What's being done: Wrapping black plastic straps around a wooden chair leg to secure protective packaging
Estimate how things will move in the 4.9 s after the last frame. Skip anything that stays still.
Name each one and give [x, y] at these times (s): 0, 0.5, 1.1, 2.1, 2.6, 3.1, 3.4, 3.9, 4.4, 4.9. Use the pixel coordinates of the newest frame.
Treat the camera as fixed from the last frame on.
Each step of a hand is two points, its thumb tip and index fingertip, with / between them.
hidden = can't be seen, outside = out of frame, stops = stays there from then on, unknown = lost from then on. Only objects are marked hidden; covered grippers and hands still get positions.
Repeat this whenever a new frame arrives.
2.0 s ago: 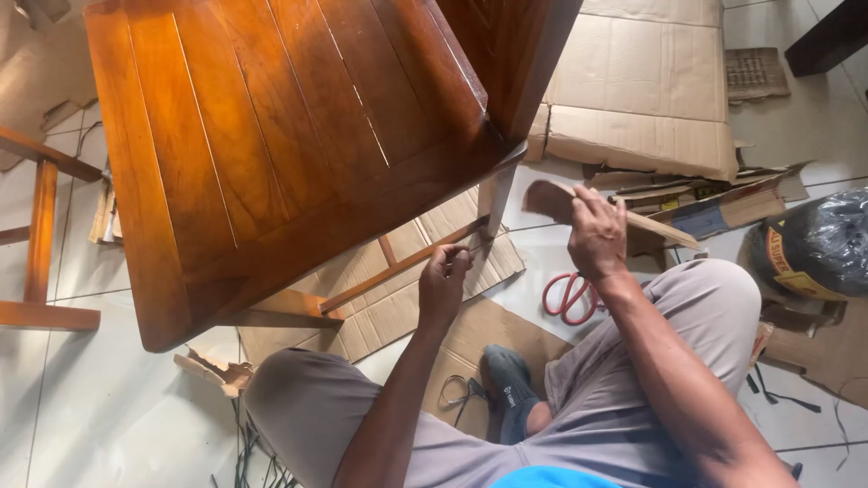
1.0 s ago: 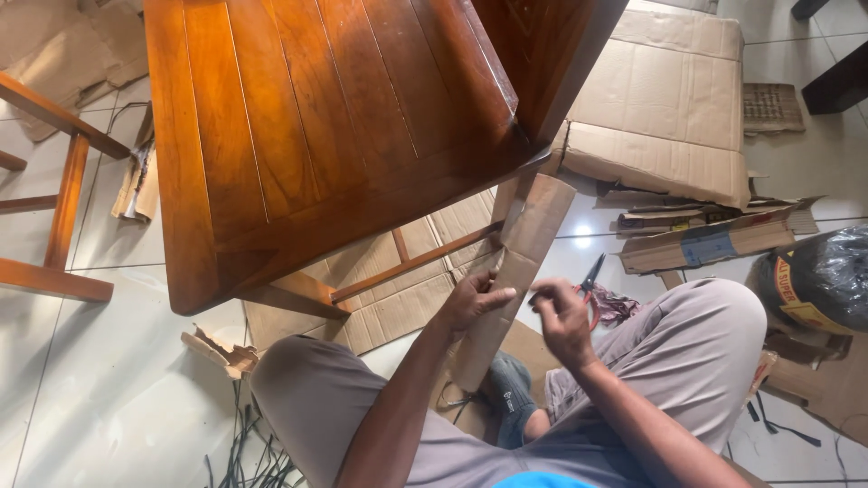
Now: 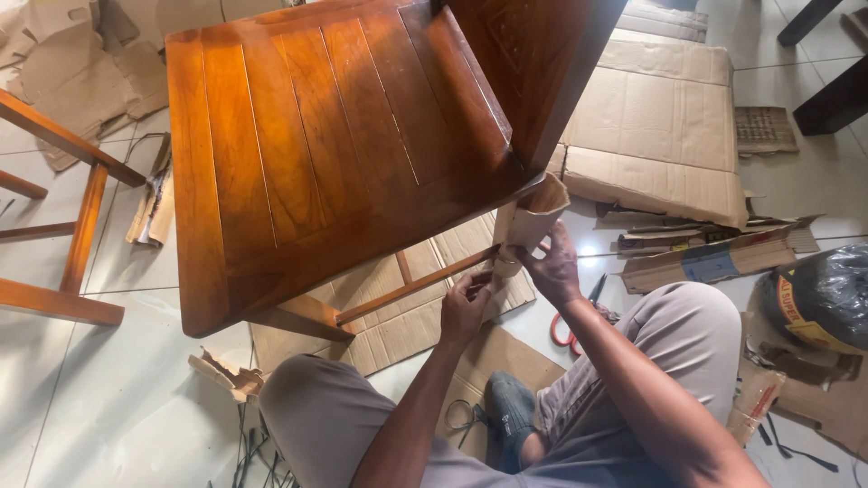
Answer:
folded cardboard sleeve: [526, 230] [512, 233] [514, 230] [498, 262] [491, 254] [490, 251] [482, 244] [489, 240] [491, 245] [496, 248]
varnished wooden chair: [350, 156] [350, 156] [354, 158] [352, 160] [346, 154] [331, 147] [323, 180] stops
looped black strap: [465, 419] [465, 419] [465, 419] [465, 419] [465, 419] [465, 419] [465, 419] [459, 381] hidden hidden
left hand: [489, 291]/[489, 277] [484, 288]/[485, 274] [482, 287]/[484, 273] [526, 260]/[502, 238] [513, 248]/[499, 229] [513, 250]/[500, 230] [489, 233]/[488, 223] [524, 240]/[507, 237] [526, 243]/[510, 236] [536, 249]/[517, 235]
right hand: [507, 249]/[533, 221] [498, 233]/[518, 210] [494, 219]/[515, 216] [493, 281]/[494, 249] [515, 277]/[505, 250] [589, 254]/[584, 248] [505, 328]/[502, 327] [483, 382]/[475, 380] [616, 355]/[613, 352] [515, 248]/[511, 221]

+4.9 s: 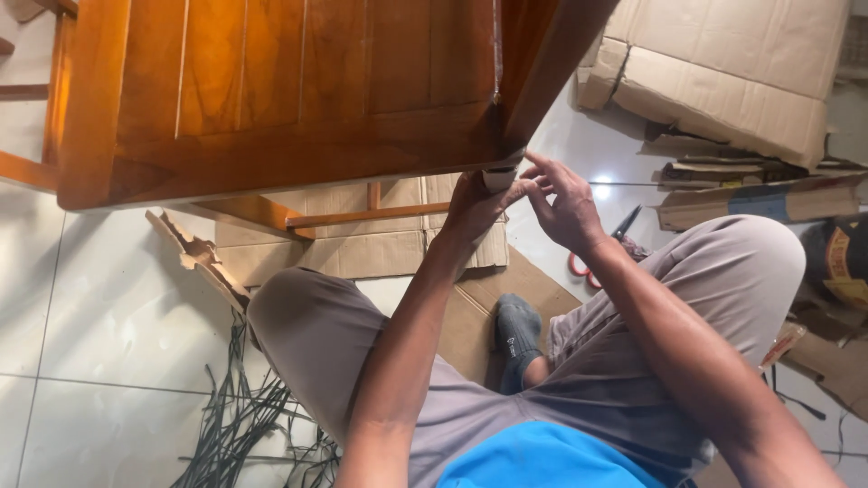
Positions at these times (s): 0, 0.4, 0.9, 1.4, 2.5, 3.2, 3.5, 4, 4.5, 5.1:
folded cardboard sleeve: [498, 180] [484, 198] [462, 194] [462, 194] [462, 194] [462, 194] [462, 194] [462, 194] [462, 194] [490, 176]
short black plastic strap: hidden hidden hidden hidden [400, 277] [385, 299] stops
black plastic strap: hidden hidden [313, 317] [313, 317] [313, 317] [313, 317] [320, 315] [339, 311] [352, 274] [518, 190]
left hand: [547, 187]/[530, 167] [500, 225]/[453, 162] [390, 275]/[377, 261] [358, 343]/[348, 331] [385, 301]/[381, 292] [343, 354]/[335, 347] [345, 339]/[331, 323] [352, 300]/[355, 292] [376, 262]/[366, 260] [503, 196]/[461, 169]
right hand: [526, 182]/[526, 149] [531, 199]/[534, 177] [453, 260]/[458, 256] [386, 356]/[389, 344] [388, 252]/[390, 252] [384, 290]/[391, 274] [383, 319]/[390, 306] [364, 303]/[360, 297] [389, 276]/[389, 277] [550, 193]/[550, 201]

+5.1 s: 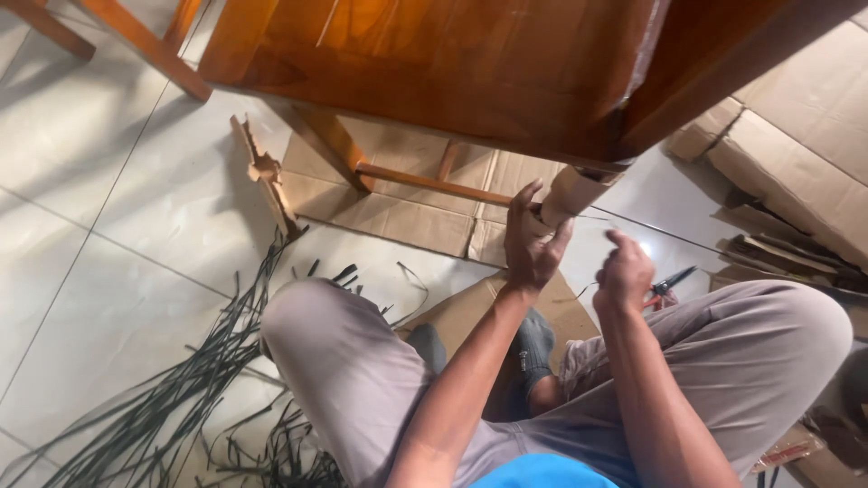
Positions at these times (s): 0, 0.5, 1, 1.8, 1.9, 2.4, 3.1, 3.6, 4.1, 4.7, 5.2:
folded cardboard sleeve: [570, 195] [574, 186] [578, 181] [578, 185] [580, 188] [586, 186] [588, 179] stops
black plastic strap: [591, 217] [627, 170] [584, 195] [557, 176] [560, 176] [561, 181] [578, 206] [573, 208] [576, 204] stops
left hand: [573, 219]/[542, 180] [599, 190]/[586, 177] [593, 195]/[585, 176] [549, 164]/[550, 159] [554, 159]/[551, 176] [556, 173]/[560, 178] [573, 206]/[569, 210] [576, 212]/[573, 216] [571, 223]/[574, 220] [576, 220]/[574, 222] [579, 211]/[577, 215]
right hand: [614, 230]/[612, 237] [650, 195]/[650, 180] [577, 201]/[587, 174] [555, 184]/[586, 167] [555, 181]/[584, 167] [562, 184]/[592, 169] [569, 228]/[566, 224] [596, 242]/[579, 233] [571, 201]/[574, 196] [587, 217]/[585, 213] [599, 227]/[584, 206]

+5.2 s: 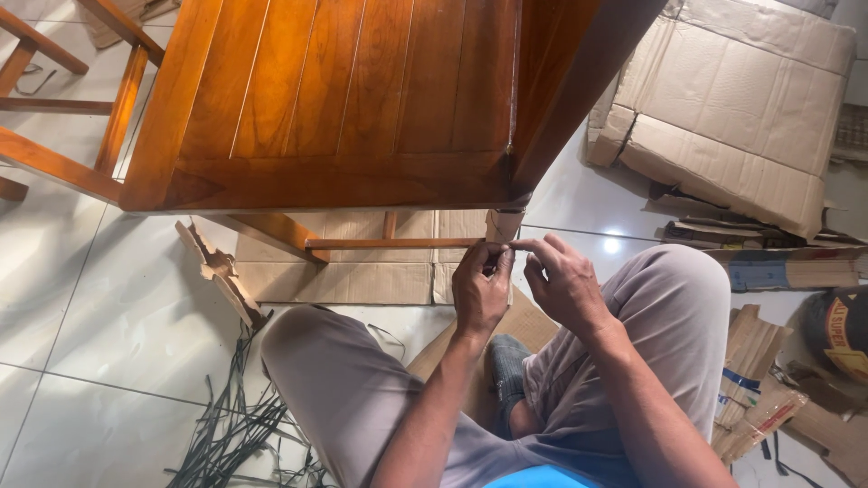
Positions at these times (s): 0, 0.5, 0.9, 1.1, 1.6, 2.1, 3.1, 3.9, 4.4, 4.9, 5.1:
black plastic strap: [503, 243] [506, 238] [506, 237] [507, 233] [510, 239] [511, 225] stops
left hand: [509, 251]/[509, 254] [504, 244]/[504, 244] [486, 238]/[491, 241] [498, 244]/[496, 242] [512, 249]/[508, 248] [494, 245]/[497, 248] [491, 244]/[506, 233] [489, 246]/[503, 234] [489, 246]/[504, 235] [496, 246]/[509, 242] [502, 249]/[511, 244]
right hand: [531, 261]/[512, 245] [516, 250]/[513, 245] [512, 243]/[518, 235] [515, 242]/[514, 238] [525, 251]/[519, 236] [532, 216]/[534, 216] [538, 231]/[529, 226] [521, 232]/[521, 226] [525, 228]/[524, 225] [527, 221]/[527, 222] [525, 231]/[523, 232]

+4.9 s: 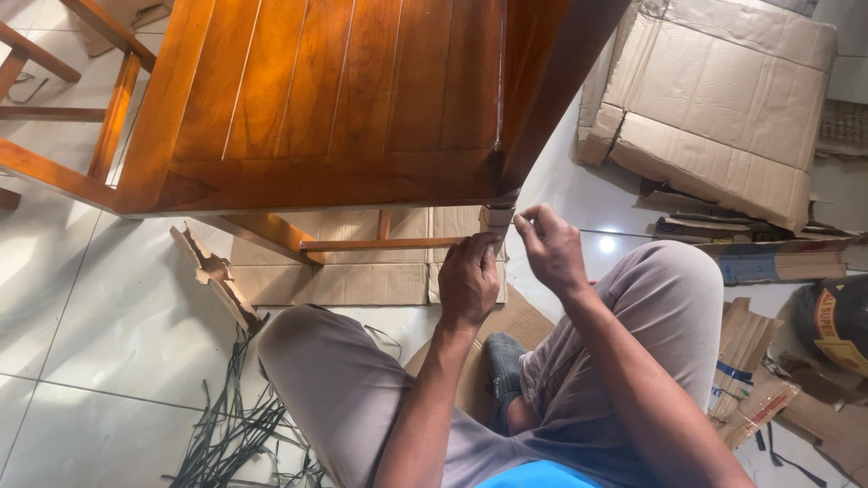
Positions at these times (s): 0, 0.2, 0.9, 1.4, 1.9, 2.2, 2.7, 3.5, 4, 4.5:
left hand: [488, 245]/[501, 242] [494, 249]/[503, 244] [500, 248]/[511, 246] [502, 236]/[514, 227] [504, 231]/[506, 232] [504, 230]/[508, 229] [500, 233]/[503, 233] [483, 233]/[486, 232] [479, 224]/[482, 228] [448, 219]/[452, 224]
right hand: [518, 221]/[518, 223] [517, 231]/[515, 232] [505, 239]/[502, 235] [511, 236]/[508, 234] [511, 234]/[525, 236] [516, 231]/[512, 230] [509, 241]/[506, 241] [524, 227]/[526, 227] [536, 217]/[536, 228] [497, 266]/[500, 266]

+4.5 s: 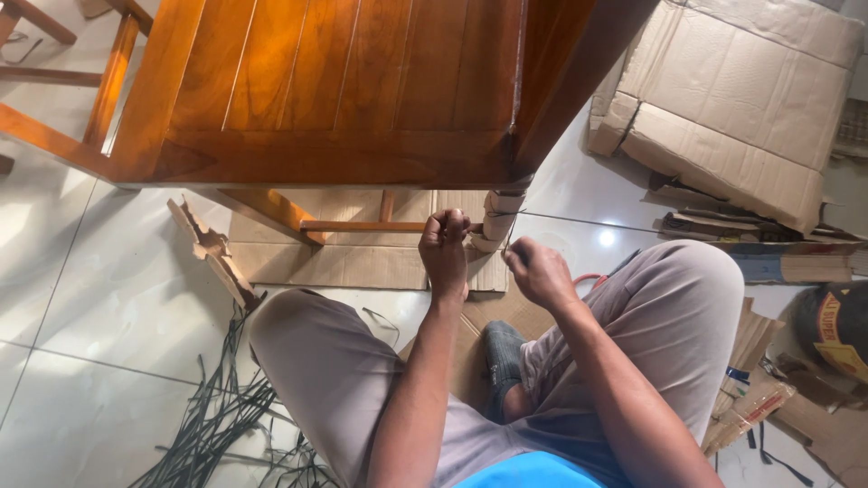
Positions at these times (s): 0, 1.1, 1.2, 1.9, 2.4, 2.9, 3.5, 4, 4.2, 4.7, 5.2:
black plastic strap: hidden [334, 369] [333, 371] [404, 278] [483, 268] [519, 252] [500, 241] [504, 244] [511, 247] [505, 263] [500, 254]
left hand: [459, 207]/[463, 212] [367, 340]/[348, 337] [367, 340]/[342, 340] [433, 309]/[420, 288] [481, 285]/[483, 272] [497, 246]/[495, 211] [474, 210]/[479, 208] [490, 241]/[489, 243] [506, 247]/[505, 250] [513, 252]/[508, 248] [515, 265]/[509, 254]
right hand: [505, 258]/[508, 257] [406, 340]/[410, 334] [407, 340]/[411, 334] [417, 279]/[418, 278] [492, 255]/[495, 251] [542, 211]/[548, 200] [514, 203]/[512, 207] [530, 232]/[530, 233] [517, 253]/[516, 252] [504, 277]/[502, 271] [503, 250]/[505, 246]

